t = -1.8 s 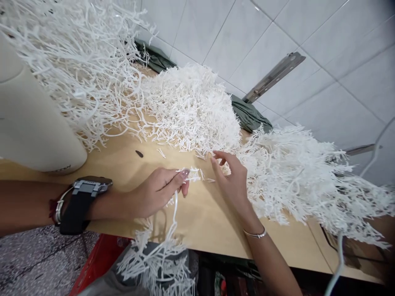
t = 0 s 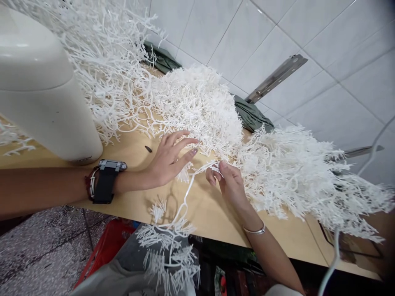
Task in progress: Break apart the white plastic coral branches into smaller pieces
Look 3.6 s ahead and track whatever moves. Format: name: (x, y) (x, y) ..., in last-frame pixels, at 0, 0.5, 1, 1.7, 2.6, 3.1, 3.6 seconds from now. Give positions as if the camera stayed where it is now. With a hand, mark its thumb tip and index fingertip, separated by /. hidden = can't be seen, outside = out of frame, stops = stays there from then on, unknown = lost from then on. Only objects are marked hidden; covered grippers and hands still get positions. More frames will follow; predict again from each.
white plastic coral branch: (172, 233) (172, 231) (174, 238) (152, 239) (151, 238) (152, 241) (154, 240)
pile of white plastic coral sprigs: (299, 173) (299, 173) (299, 173) (299, 173) (298, 170) (309, 173) (312, 167)
left hand: (195, 152)/(196, 144) (199, 175)/(188, 185) (196, 189)/(188, 194) (183, 212)/(179, 211) (183, 211)/(181, 210) (183, 210)/(180, 208) (183, 207)/(180, 207)

